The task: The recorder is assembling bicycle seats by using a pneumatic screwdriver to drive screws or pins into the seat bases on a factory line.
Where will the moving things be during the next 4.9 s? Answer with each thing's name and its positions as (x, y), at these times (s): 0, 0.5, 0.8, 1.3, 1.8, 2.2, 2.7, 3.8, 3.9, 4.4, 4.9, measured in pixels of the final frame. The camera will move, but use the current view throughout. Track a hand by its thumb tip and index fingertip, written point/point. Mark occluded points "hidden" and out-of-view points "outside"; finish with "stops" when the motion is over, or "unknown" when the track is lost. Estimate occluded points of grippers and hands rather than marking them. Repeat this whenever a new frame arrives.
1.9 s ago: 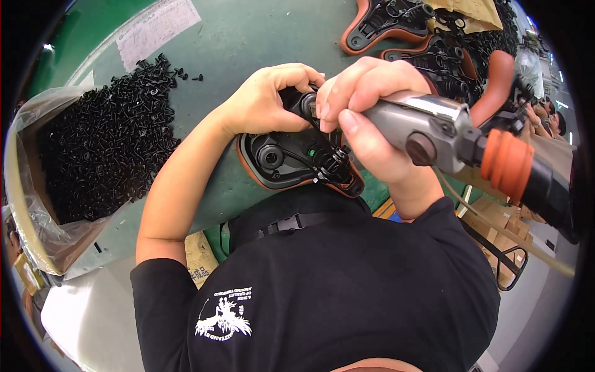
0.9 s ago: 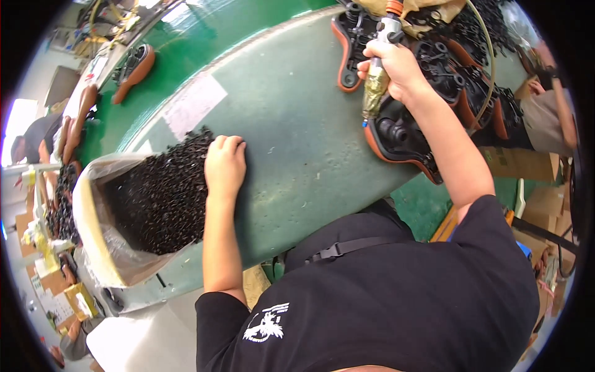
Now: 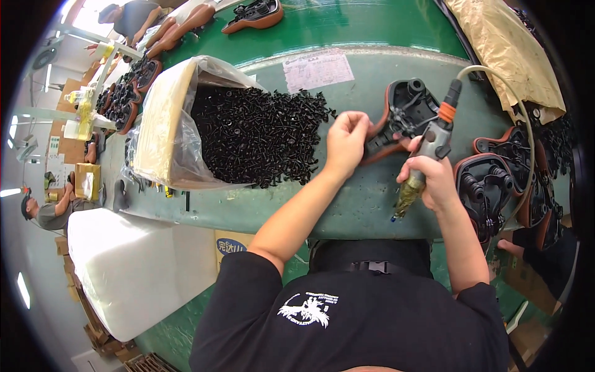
pneumatic screwdriver: (430, 149) (510, 213) (498, 239) (499, 237) (439, 204) (411, 205) (400, 177) (515, 232) (520, 224) (518, 209) (476, 180)
brown and black bicycle seat: (404, 116) (411, 176) (411, 176) (411, 176) (398, 183) (400, 183) (399, 185) (419, 177) (419, 177) (412, 192) (405, 191)
small black screw: hidden (372, 195) (391, 216) (443, 184) hidden hidden hidden hidden hidden hidden hidden
left hand: (365, 119)/(365, 120) (366, 196)/(376, 187) (386, 219)/(400, 211) (378, 183)/(368, 148) (381, 176)/(374, 157) (384, 177)/(374, 159) (388, 181)/(375, 161) (407, 209)/(418, 203) (411, 205)/(420, 208) (408, 171)/(423, 151) (412, 172)/(416, 155)
right hand: (411, 163)/(410, 149) (488, 231)/(493, 195) (485, 258)/(511, 228) (476, 233)/(504, 205) (429, 201)/(433, 174) (403, 201)/(418, 182) (379, 175)/(378, 146) (502, 259)/(529, 227) (503, 245)/(531, 214) (478, 188)/(501, 170) (436, 163)/(444, 153)

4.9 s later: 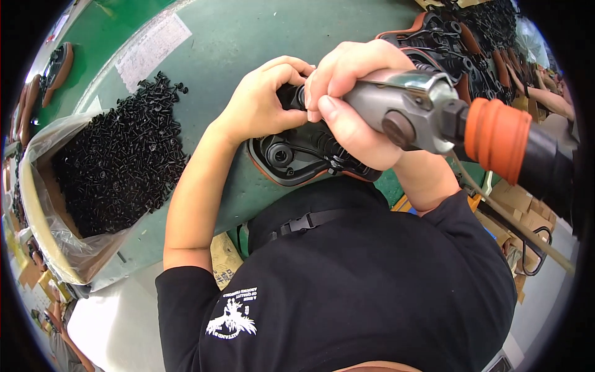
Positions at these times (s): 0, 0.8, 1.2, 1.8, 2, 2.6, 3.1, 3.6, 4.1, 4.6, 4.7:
pneumatic screwdriver: (404, 110) (462, 160) (460, 179) (424, 115) (380, 106) (489, 207) (496, 221) (414, 186) (336, 178) (351, 155) (399, 190)
brown and black bicycle seat: (302, 144) (136, 17) outside stops
brown and black bicycle seat: (423, 63) (423, 63) (423, 63) (385, 108) (327, 115) (318, 103) (318, 103) (316, 120) (323, 119) (318, 125) (323, 123)
small black screw: hidden hidden hidden hidden (205, 91) (306, 165) (428, 167) hidden hidden hidden hidden
left hand: (306, 109)/(303, 87) (101, 50)/(93, 55) (181, 85)/(177, 79) (187, 84)/(184, 85) (200, 94)/(203, 81) (300, 172)/(311, 155) (299, 157)/(290, 122) (288, 116)/(270, 94) (297, 116)/(278, 96) (297, 122)/(273, 101) (302, 142)/(282, 116)
right hand: (328, 100)/(333, 87) (442, 162)/(447, 151) (436, 176)/(444, 166) (410, 135)/(403, 120) (382, 135)/(369, 121) (477, 234)/(514, 193) (446, 245)/(489, 225) (367, 165)/(384, 137) (319, 171)/(325, 142) (289, 149)/(282, 111) (362, 190)/(368, 155)

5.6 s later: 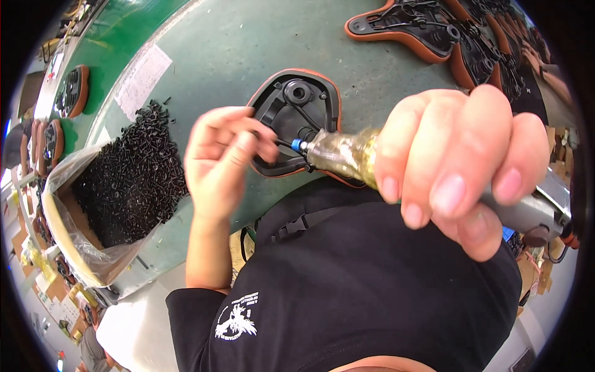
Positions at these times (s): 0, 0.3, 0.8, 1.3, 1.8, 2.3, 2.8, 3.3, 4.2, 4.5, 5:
pneumatic screwdriver: (460, 191) (483, 189) (442, 154) (362, 131) (463, 117) (391, 34) (372, 119) (369, 210) (404, 243) (301, 215) (237, 212)
brown and black bicycle seat: (296, 121) (296, 121) (294, 134) (310, 144) (289, 124) (75, 96) stops
brown and black bicycle seat: (407, 26) (407, 26) (407, 26) (407, 26) (407, 26) (392, 23) (284, 125) (263, 131) (263, 131) (262, 137) (275, 138)
small black screw: (255, 136) (298, 157) (292, 98) hidden hidden hidden hidden hidden hidden hidden hidden
left hand: (246, 143)/(246, 122) (297, 165)/(302, 144) (290, 111)/(295, 75) (298, 119)/(291, 98) (256, 105)/(249, 86) (176, 116)/(170, 113) (166, 126)/(161, 129) (203, 152)/(211, 136) (249, 174)/(205, 156) (245, 148)/(220, 133) (256, 144)/(226, 136)
right hand: (463, 233)/(523, 208) (456, 222)/(509, 192) (367, 136)/(388, 98) (299, 127)/(294, 109) (409, 96)/(422, 61) (364, 32)/(364, 21) (366, 156)/(356, 140) (413, 248)/(446, 143) (344, 230)/(367, 202) (266, 203)/(234, 190) (241, 206)/(211, 187)

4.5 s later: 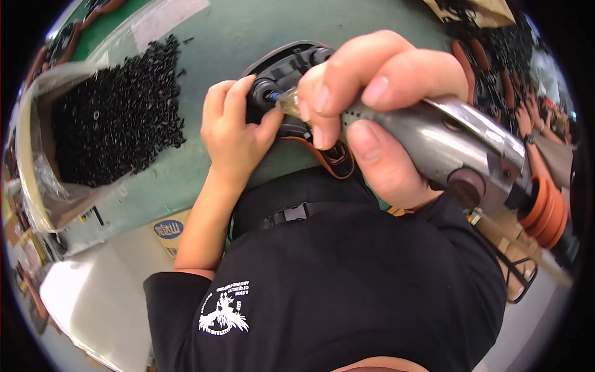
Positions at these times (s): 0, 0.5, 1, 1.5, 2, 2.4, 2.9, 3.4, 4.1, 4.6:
pneumatic screwdriver: (428, 144) (311, 134) (289, 107) (472, 127) (496, 161) (509, 186) (487, 111) (417, 64) (459, 126) (448, 115)
brown and black bicycle seat: (293, 98) (304, 104) (303, 113) (305, 92) (305, 92) (305, 92) (311, 107) (310, 116) hidden hidden
left hand: (266, 105)/(250, 78) (280, 104)/(258, 82) (279, 108)/(257, 88) (192, 70)/(186, 70) (309, 122)/(321, 106) (331, 142)/(340, 124) (307, 82)/(320, 60) (323, 95)/(323, 68) (199, 27)/(189, 22) (211, 52)/(203, 52)
right hand: (353, 134)/(383, 85) (302, 135)/(301, 88) (247, 108)/(238, 81) (426, 123)/(445, 86) (479, 191)/(514, 157) (484, 232)/(531, 208) (417, 86)/(454, 60) (347, 58)/(360, 44) (441, 115)/(443, 102) (430, 106)/(432, 92)

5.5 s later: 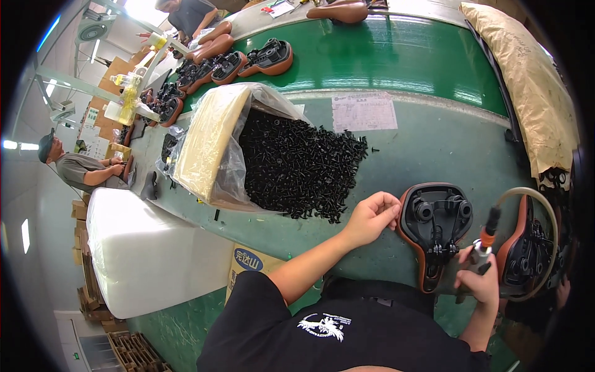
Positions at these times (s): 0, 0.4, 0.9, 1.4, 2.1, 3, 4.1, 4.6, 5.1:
pneumatic screwdriver: (477, 262) (499, 297) (485, 299) (506, 273) (444, 257) (510, 277) (508, 273) (528, 285) (524, 277)
brown and black bicycle seat: (435, 226) (431, 223) (431, 223) (434, 228) (426, 230) (433, 243) (433, 243) (437, 244) (431, 245)
left hand: (396, 208)/(398, 208) (425, 262)/(433, 260) (412, 262)/(425, 262) (416, 217)/(417, 194) (420, 221)/(415, 206) (372, 154)/(370, 150) (429, 247)/(438, 240) (444, 235)/(465, 200) (437, 235)/(446, 218)
right hand: (460, 275)/(464, 261) (496, 308)/(513, 286) (469, 328)/(493, 305) (477, 268)/(500, 253) (426, 243)/(438, 233) (492, 272)/(506, 256) (499, 280)/(515, 257) (522, 303)/(537, 284) (523, 278)/(536, 256)

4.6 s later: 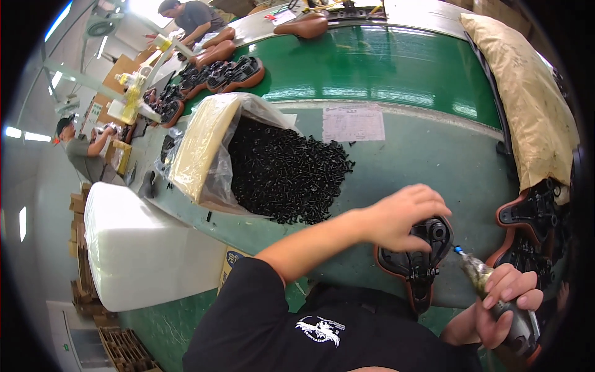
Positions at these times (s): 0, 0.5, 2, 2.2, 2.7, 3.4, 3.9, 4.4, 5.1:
pneumatic screwdriver: (507, 302) (503, 294) (475, 235) (482, 239) (501, 305) (520, 233) (452, 270) (477, 322) (476, 302)
brown and black bicycle seat: (416, 256) (413, 257) (422, 263) (421, 264) (310, 68) (286, 41) stops
brown and black bicycle seat: hidden hidden hidden hidden (514, 288) (514, 288) (424, 237) (425, 242) (425, 242)
small black screw: hidden hidden hidden hidden hidden hidden hidden (397, 259) (451, 256)
left hand: (424, 248)/(446, 214) (419, 248)/(429, 231) (427, 243)/(437, 227) (426, 245)/(438, 227) (310, 82)/(297, 81) (340, 190)/(338, 186) (355, 193)/(355, 194) (390, 250)/(404, 248) (407, 235)/(413, 200)
right hand: (499, 320)/(517, 302) (503, 295)/(517, 273) (450, 228)/(457, 216) (460, 233)/(467, 209) (493, 291)/(499, 282) (518, 216)/(521, 215) (435, 283)/(440, 265) (469, 344)/(496, 311) (464, 314)/(491, 290)

